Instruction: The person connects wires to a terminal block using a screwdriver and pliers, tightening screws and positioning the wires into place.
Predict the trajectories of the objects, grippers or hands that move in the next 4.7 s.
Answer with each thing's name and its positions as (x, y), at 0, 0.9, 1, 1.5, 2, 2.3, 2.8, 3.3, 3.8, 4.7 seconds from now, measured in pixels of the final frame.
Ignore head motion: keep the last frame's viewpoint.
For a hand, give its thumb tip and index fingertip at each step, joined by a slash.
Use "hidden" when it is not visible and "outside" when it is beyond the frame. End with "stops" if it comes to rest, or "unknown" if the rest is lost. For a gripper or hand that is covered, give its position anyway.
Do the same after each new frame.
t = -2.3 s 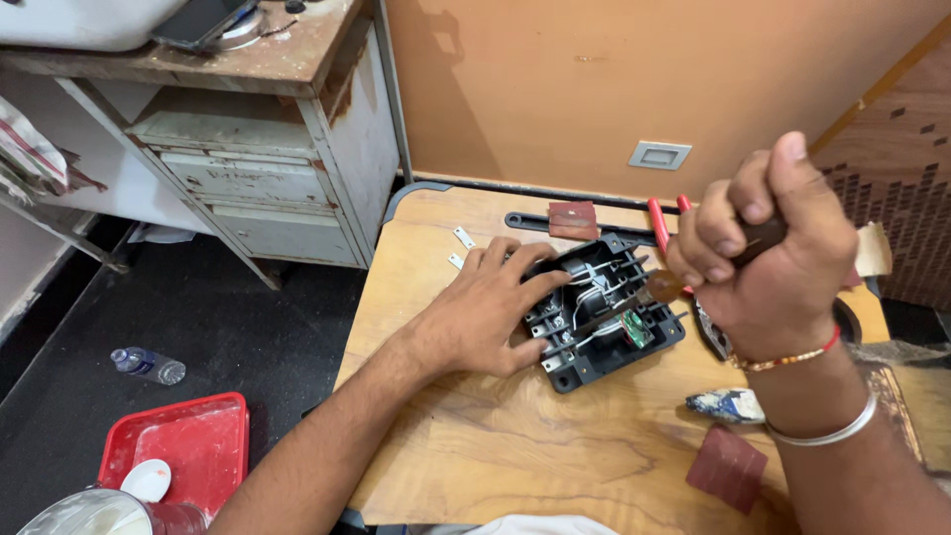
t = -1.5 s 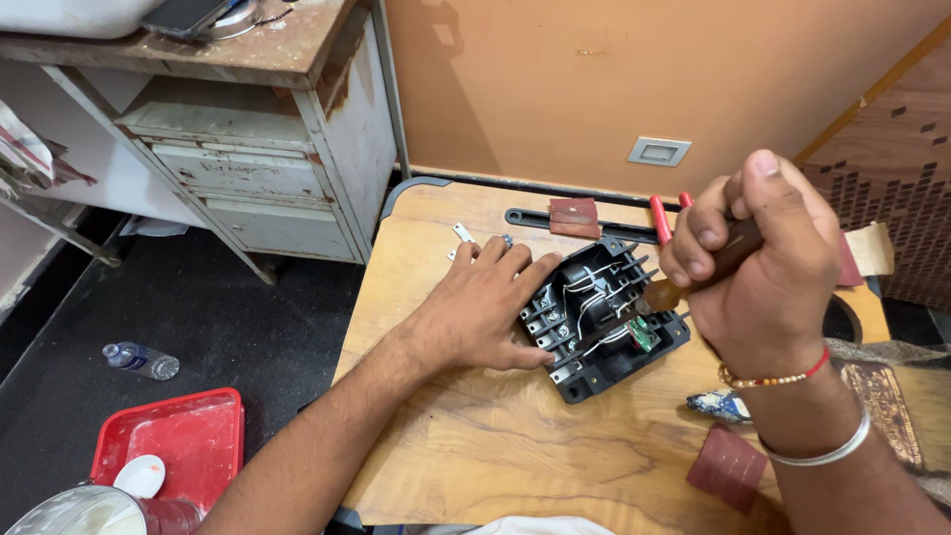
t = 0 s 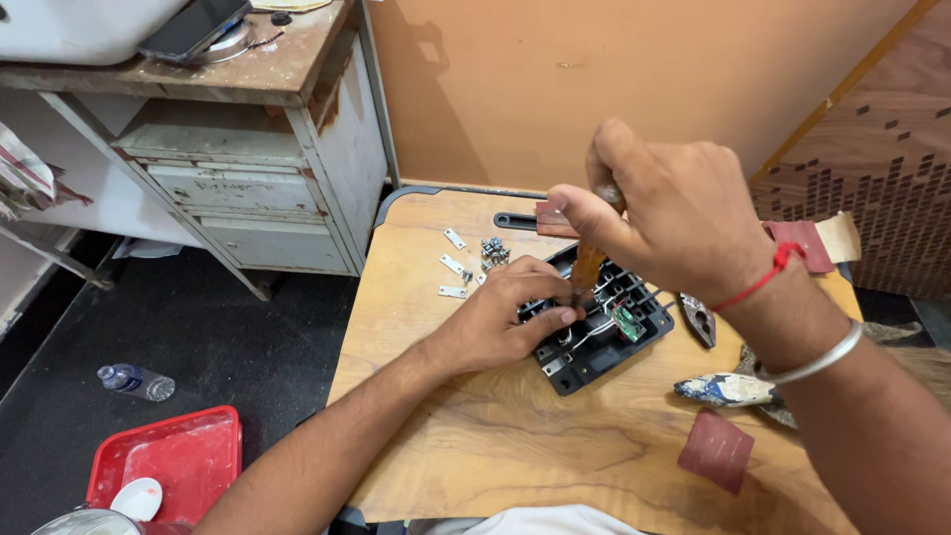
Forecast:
amber-handled screwdriver: (585, 273) (589, 282) (589, 279) (598, 282) (595, 284) (595, 288) (602, 287) (600, 274) (594, 277) (597, 282)
left hand: (571, 321)/(581, 303) (583, 323)/(579, 304) (581, 320)/(589, 305) (588, 321)/(587, 307) (590, 328)/(588, 313) (588, 326)/(578, 310) (591, 327)/(578, 307) (582, 322)/(576, 302) (585, 325)/(586, 308) (597, 339)/(580, 317)
right hand: (559, 200)/(605, 179) (599, 267)/(600, 231) (601, 272)/(585, 238) (645, 283)/(600, 266) (625, 272)/(586, 239) (629, 271)/(646, 222) (593, 273)/(615, 200) (613, 262)/(602, 202) (628, 252)/(585, 212) (625, 268)/(612, 231)

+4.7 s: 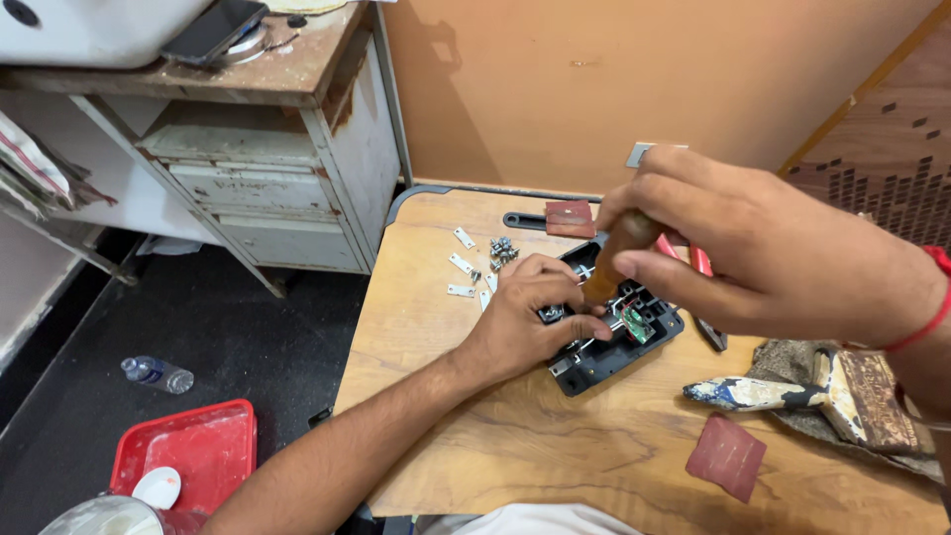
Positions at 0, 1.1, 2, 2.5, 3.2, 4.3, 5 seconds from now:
amber-handled screwdriver: (603, 281) (602, 275) (554, 244) (515, 211) (509, 213) (533, 220) (437, 168)
black terminal block box with wires: (606, 320) (607, 318) (588, 312) (583, 319) stops
small metal screw: hidden hidden (565, 337) (560, 331) (560, 333) (567, 277) (523, 237)
left hand: (603, 338)/(586, 315) (586, 318)/(588, 302) (567, 292)/(550, 286) (538, 259)/(536, 248) (534, 260)/(531, 249) (551, 269)/(554, 280) (457, 198)/(479, 214)
right hand: (630, 267)/(618, 230) (629, 223)/(607, 192) (572, 336)/(589, 301) (560, 336)/(585, 317) (568, 338)/(604, 324) (584, 280)/(597, 267) (539, 239)/(531, 232)

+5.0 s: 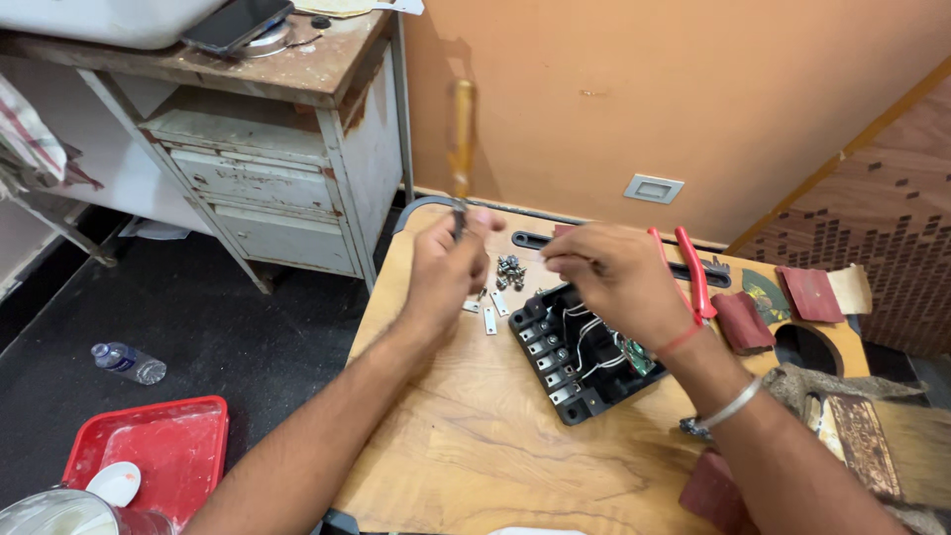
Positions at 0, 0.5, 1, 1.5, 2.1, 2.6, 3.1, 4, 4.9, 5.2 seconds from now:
amber-handled screwdriver: (461, 181) (456, 173) (572, 255) (638, 310) (617, 319) (624, 317) (612, 301) (615, 294) (634, 299) (620, 301)
black terminal block box with wires: (593, 349) (593, 349) (593, 349) (601, 342) (596, 346) (595, 344) (596, 347) (618, 343) stops
left hand: (479, 213)/(498, 231) (448, 198)/(491, 224) (564, 293)/(562, 298) (551, 396)/(563, 335) (545, 395)/(562, 342) (549, 394)/(565, 338) (550, 390)/(567, 334) (610, 336)/(599, 322) (606, 332)/(607, 312) (612, 338)/(610, 315)
right hand: (558, 261)/(551, 254) (495, 276)/(482, 272) (657, 151)/(594, 166) (761, 202)/(702, 258) (665, 242)/(664, 263) (723, 244)/(687, 266) (645, 269)/(634, 316) (649, 257)/(692, 235) (680, 289)/(653, 244) (628, 281)/(641, 242)

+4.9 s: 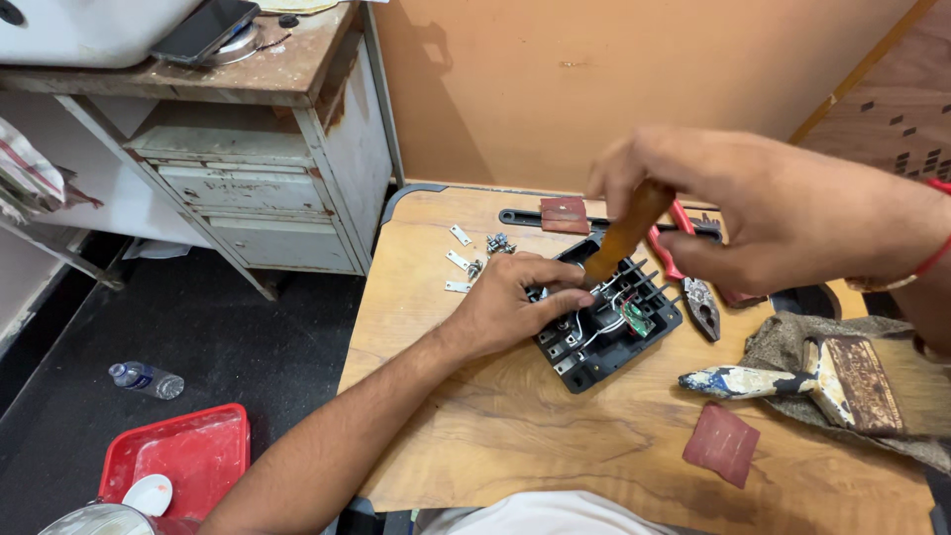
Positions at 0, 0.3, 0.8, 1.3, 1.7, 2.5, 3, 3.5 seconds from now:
amber-handled screwdriver: (603, 263) (593, 268) (586, 260) (592, 269) (600, 278) (576, 262) (516, 220) (519, 224)
black terminal block box with wires: (605, 315) (603, 314) (603, 316) (603, 317) (603, 315) (599, 318) (580, 316) (580, 316)
left hand: (585, 300)/(585, 281) (591, 305)/(589, 283) (590, 302)/(595, 284) (590, 303)/(598, 288) (597, 311)/(585, 288) (583, 305)/(572, 283) (540, 263)/(536, 226) (541, 267)/(534, 234)
right hand: (636, 246)/(607, 206) (594, 245)/(605, 207) (617, 241)/(576, 220) (674, 258)/(597, 237) (615, 259)/(627, 216) (636, 195)/(637, 154) (566, 322)/(588, 305) (557, 324)/(586, 318)

